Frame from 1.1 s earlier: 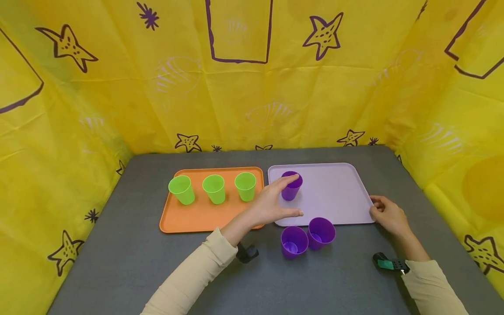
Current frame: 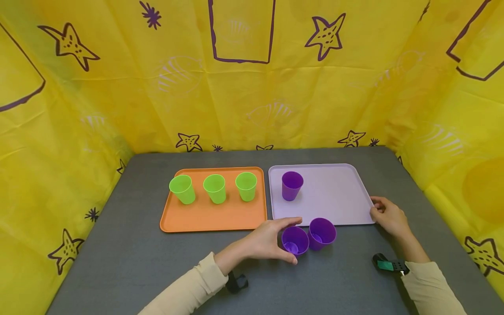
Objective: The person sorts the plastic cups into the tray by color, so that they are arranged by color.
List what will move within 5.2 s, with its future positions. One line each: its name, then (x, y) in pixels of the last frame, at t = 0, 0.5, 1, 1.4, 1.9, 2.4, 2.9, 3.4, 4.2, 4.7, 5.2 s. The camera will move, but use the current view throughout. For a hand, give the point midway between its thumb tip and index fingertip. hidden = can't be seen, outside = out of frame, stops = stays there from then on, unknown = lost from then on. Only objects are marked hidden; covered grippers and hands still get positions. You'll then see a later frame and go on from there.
purple plastic cup: (295, 242) (295, 242) (294, 236) (298, 224) (310, 207) (326, 193) (330, 183) (330, 179) (329, 182) stops
left hand: (298, 242) (298, 245) (298, 240) (302, 227) (314, 210) (331, 196) (335, 182) (334, 177) (331, 180) (329, 183) (327, 184)

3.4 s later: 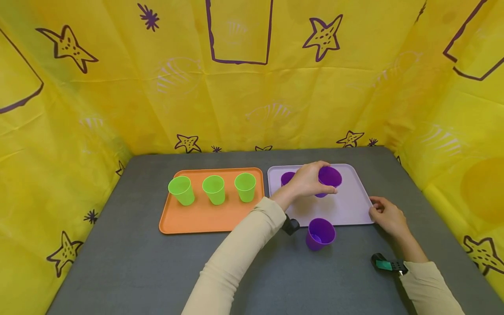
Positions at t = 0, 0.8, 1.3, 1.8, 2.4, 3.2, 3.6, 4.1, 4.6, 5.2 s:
left hand: (332, 178) (330, 180) (328, 183) (326, 184) (328, 181) (338, 177) (344, 191) (340, 215) (330, 231) (324, 236)

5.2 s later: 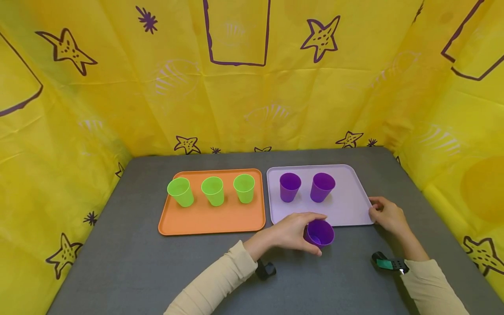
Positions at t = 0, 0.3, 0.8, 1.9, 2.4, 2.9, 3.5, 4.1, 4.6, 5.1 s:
purple plastic cup: (320, 234) (320, 234) (329, 229) (361, 206) (362, 197) (359, 193) (356, 189) (358, 185) stops
left hand: (323, 237) (323, 236) (333, 232) (367, 207) (366, 196) (362, 193) (357, 190) (357, 183) (358, 182) (369, 178)

